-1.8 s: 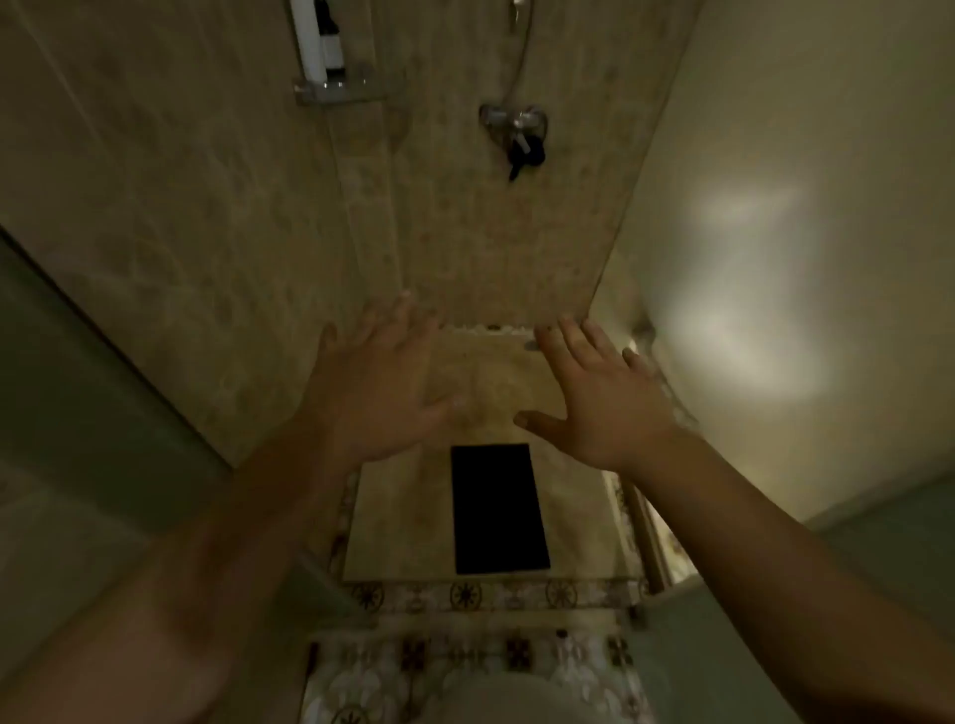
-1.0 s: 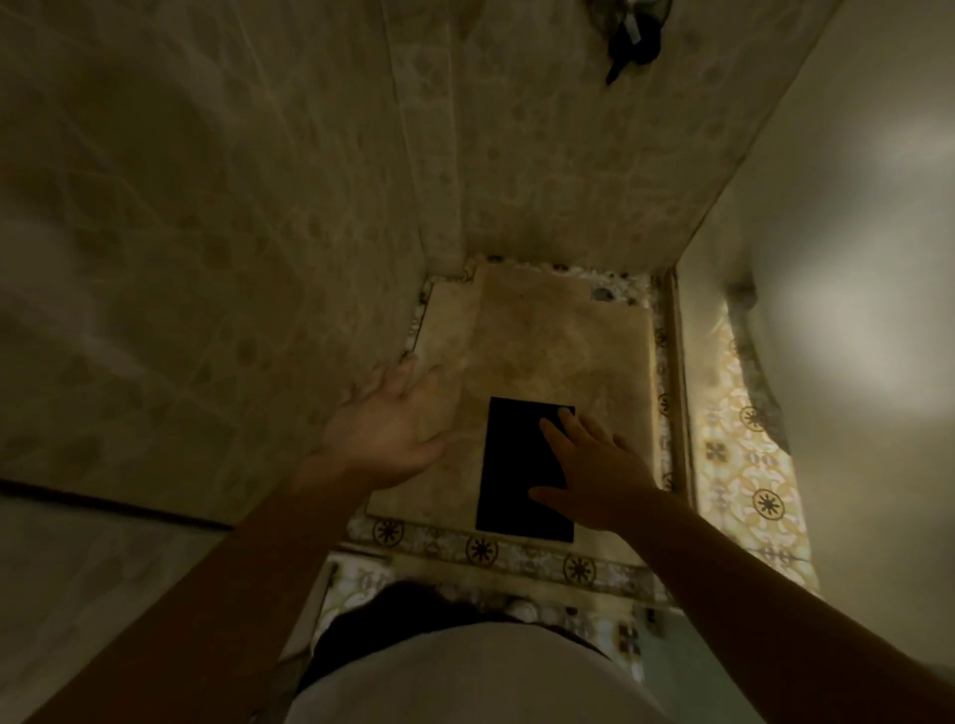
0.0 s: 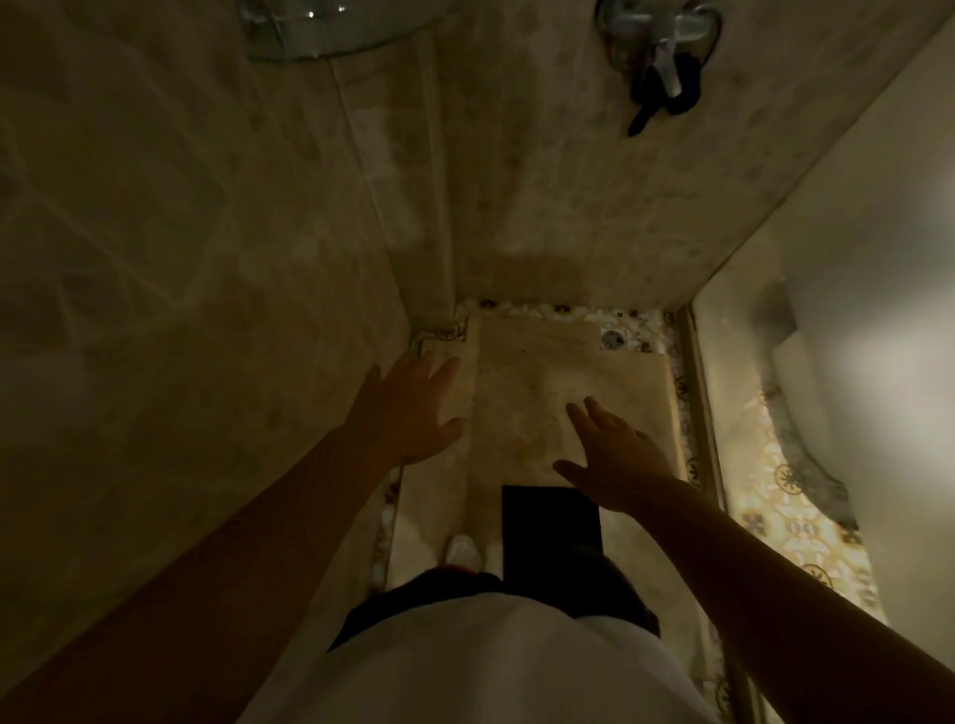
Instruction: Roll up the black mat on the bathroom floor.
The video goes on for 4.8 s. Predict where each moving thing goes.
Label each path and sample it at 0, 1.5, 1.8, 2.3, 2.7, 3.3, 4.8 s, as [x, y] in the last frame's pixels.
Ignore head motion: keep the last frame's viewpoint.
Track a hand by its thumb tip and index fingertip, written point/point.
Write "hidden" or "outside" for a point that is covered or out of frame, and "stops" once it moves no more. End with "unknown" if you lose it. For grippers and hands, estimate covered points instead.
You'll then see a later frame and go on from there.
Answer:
black rubber mat: [551, 534] [551, 534] [551, 534] [551, 534] [551, 534] [551, 534] [556, 567]
left hand: [466, 413]/[453, 350] [748, 241]/[798, 232] [767, 274]/[837, 290] [697, 342]/[740, 397] [678, 384]/[705, 447] [659, 468]/[670, 513] [582, 497]/[569, 511]
right hand: [553, 461]/[571, 398] [687, 312]/[743, 302] [696, 330]/[747, 358] [611, 365]/[630, 418] [593, 388]/[596, 443] [603, 447]/[596, 490] [532, 503]/[532, 507]

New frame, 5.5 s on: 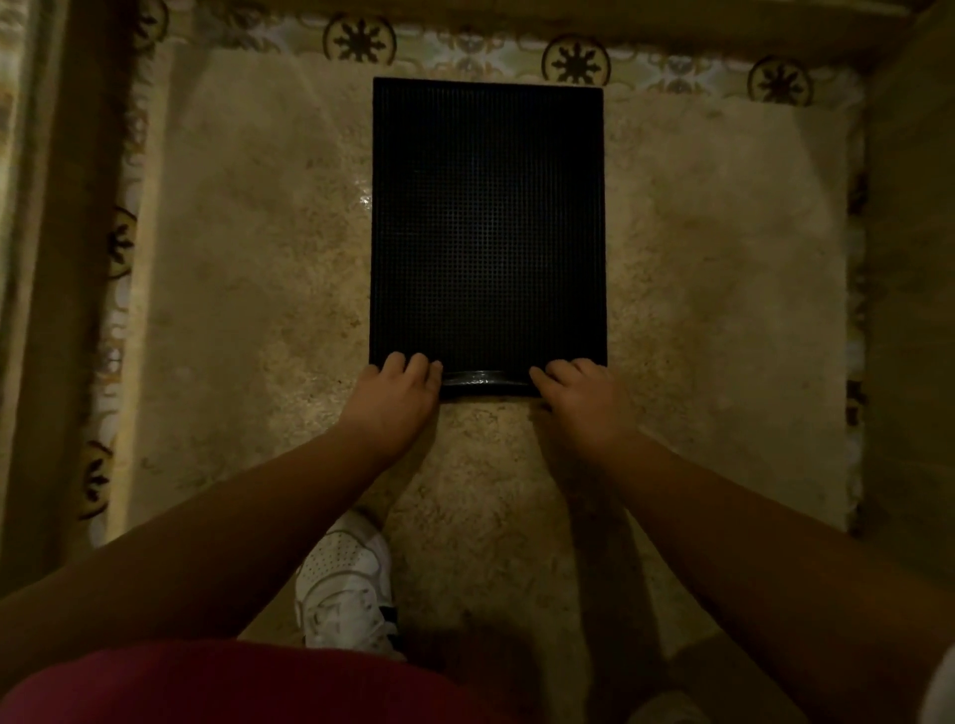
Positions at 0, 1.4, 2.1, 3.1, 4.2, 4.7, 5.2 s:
black rubber mat: [488, 239] [487, 247] [489, 238] [489, 272] [490, 258] [482, 305] [480, 303]
left hand: [410, 402]/[428, 356] [427, 420]/[438, 353] [449, 394]/[440, 321] [420, 385]/[412, 366] [460, 388]/[456, 319] [448, 410]/[452, 374] [478, 435]/[488, 368]
right hand: [542, 410]/[537, 369] [539, 376]/[537, 358] [552, 374]/[549, 350] [533, 413]/[529, 364] [506, 393]/[527, 318] [530, 402]/[532, 369] [529, 385]/[529, 356]

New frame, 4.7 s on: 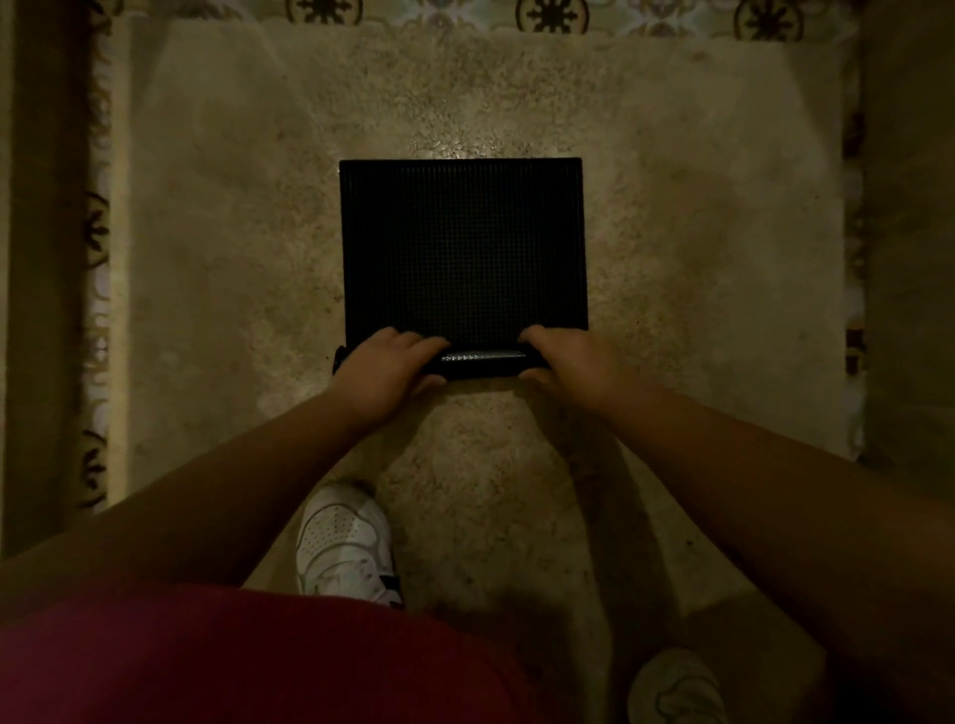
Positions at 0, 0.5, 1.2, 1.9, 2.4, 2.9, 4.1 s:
black rubber mat: [464, 269] [462, 266] [463, 253] [460, 298] [462, 291] [461, 286] [465, 323]
left hand: [437, 379]/[440, 342] [469, 403]/[475, 333] [454, 369]/[453, 310] [444, 371]/[450, 345] [448, 355]/[457, 299] [451, 349]/[467, 294] [453, 349]/[448, 301]
right hand: [521, 367]/[521, 333] [518, 350]/[518, 321] [529, 332]/[513, 280] [512, 372]/[517, 348] [505, 351]/[505, 324] [514, 353]/[506, 300] [517, 361]/[521, 304]

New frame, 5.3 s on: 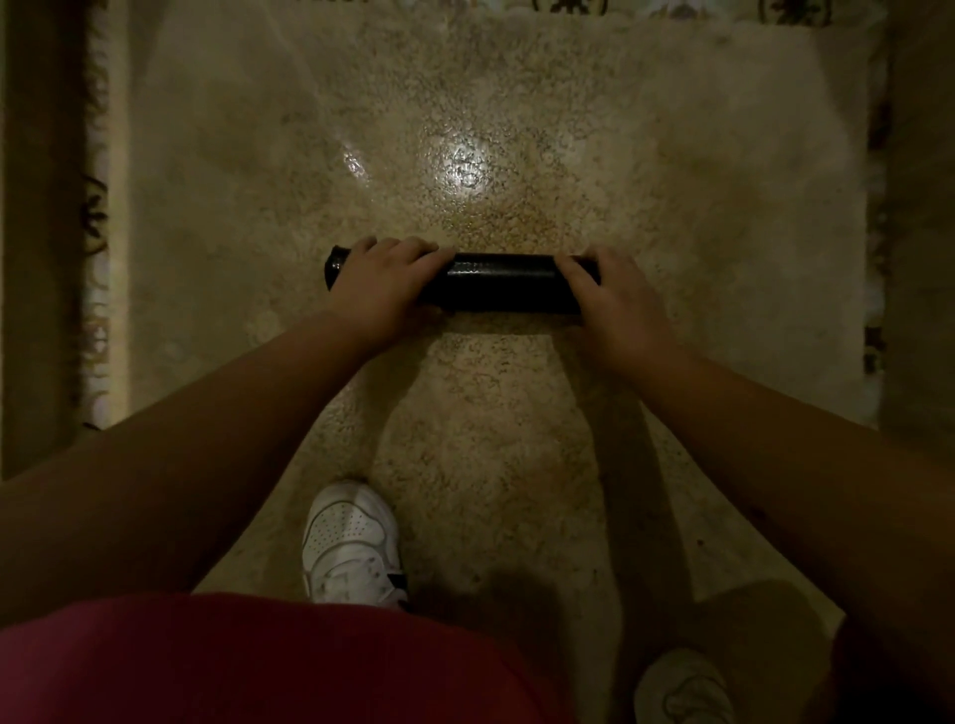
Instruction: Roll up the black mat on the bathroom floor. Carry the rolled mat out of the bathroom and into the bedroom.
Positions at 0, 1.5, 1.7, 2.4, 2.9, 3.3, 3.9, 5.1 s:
black rubber mat: [470, 282] [463, 243] [452, 216] hidden hidden hidden hidden hidden
left hand: [439, 314]/[446, 249] [345, 267]/[327, 219] [320, 225]/[318, 214] unknown
right hand: [572, 329]/[568, 257] [569, 244]/[585, 198] [566, 216]/[590, 174] unknown

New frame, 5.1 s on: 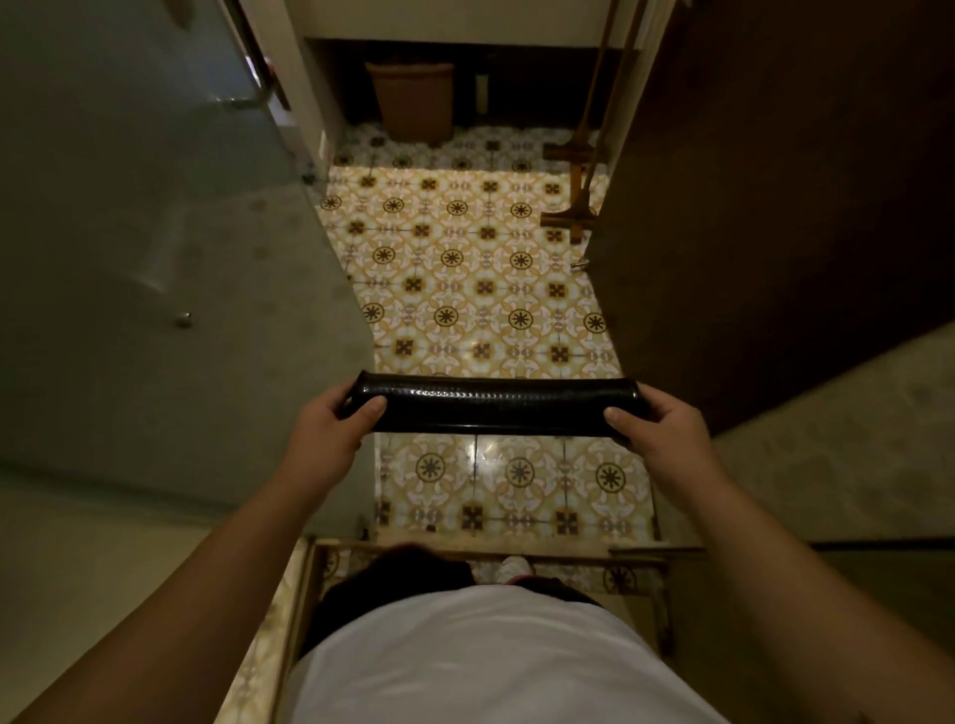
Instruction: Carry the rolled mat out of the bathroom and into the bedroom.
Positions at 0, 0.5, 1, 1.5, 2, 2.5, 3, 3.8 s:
black rubber mat: [497, 406] [500, 267] [470, 162] [463, 91] [425, 39] [344, 16] [282, 12] [195, 17]
left hand: [379, 397]/[377, 380] [407, 258]/[404, 247] [394, 152]/[391, 144] [397, 89]/[392, 81] [369, 55]/[359, 54] [294, 36]/[277, 41] [253, 38]/[234, 39] [178, 40]/[165, 38]
right hand: [602, 411]/[606, 385] [587, 275]/[590, 247] [543, 166]/[551, 151] [524, 84]/[526, 78] [477, 22]/[471, 7] outside outside outside

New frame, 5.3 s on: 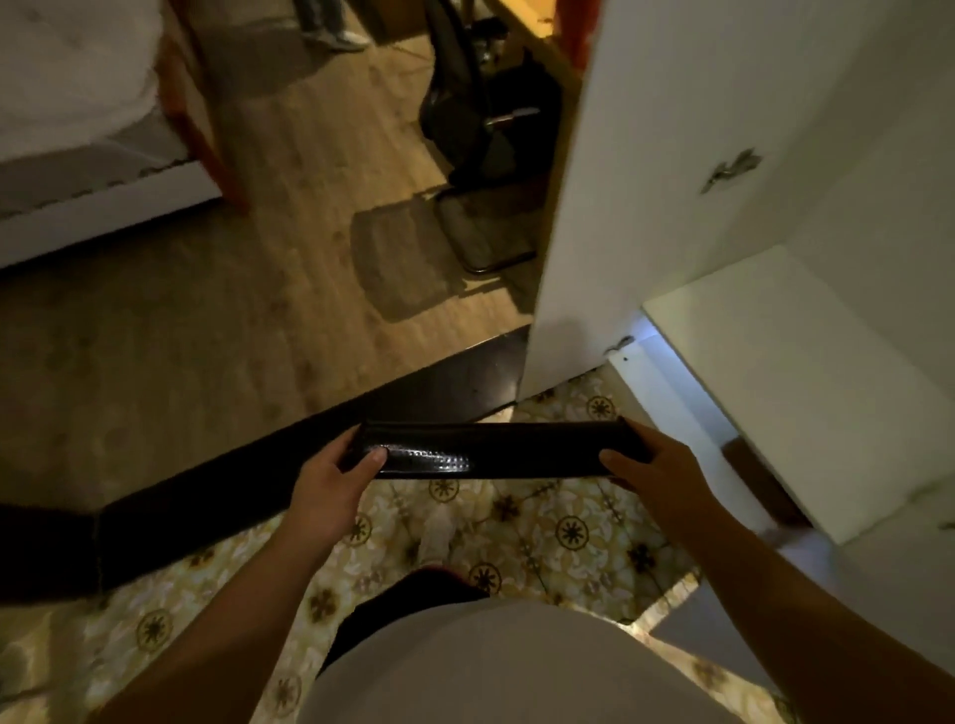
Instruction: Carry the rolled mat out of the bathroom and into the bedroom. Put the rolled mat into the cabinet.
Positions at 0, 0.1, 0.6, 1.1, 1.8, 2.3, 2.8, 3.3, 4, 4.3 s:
black rubber mat: [494, 449] [508, 425] [585, 381] [687, 389] [742, 367] [753, 346] [700, 390] [663, 415] [663, 403] [661, 402]
left hand: [380, 448]/[379, 425] [399, 409]/[401, 392] [510, 313]/[518, 306] [615, 312]/[630, 298] [677, 296]/[698, 282] [700, 278]/[716, 268] [656, 335]/[664, 324] [628, 381]/[635, 371] [631, 380]/[641, 360] [627, 382]/[640, 363]
right hand: [598, 450]/[606, 420] [610, 438]/[621, 410] [667, 460]/[689, 440] [773, 471]/[797, 464] [809, 458]/[836, 438] [811, 429]/[836, 419] [741, 449]/[762, 454] [691, 450]/[708, 448] [691, 433]/[711, 433] [687, 436]/[694, 449]

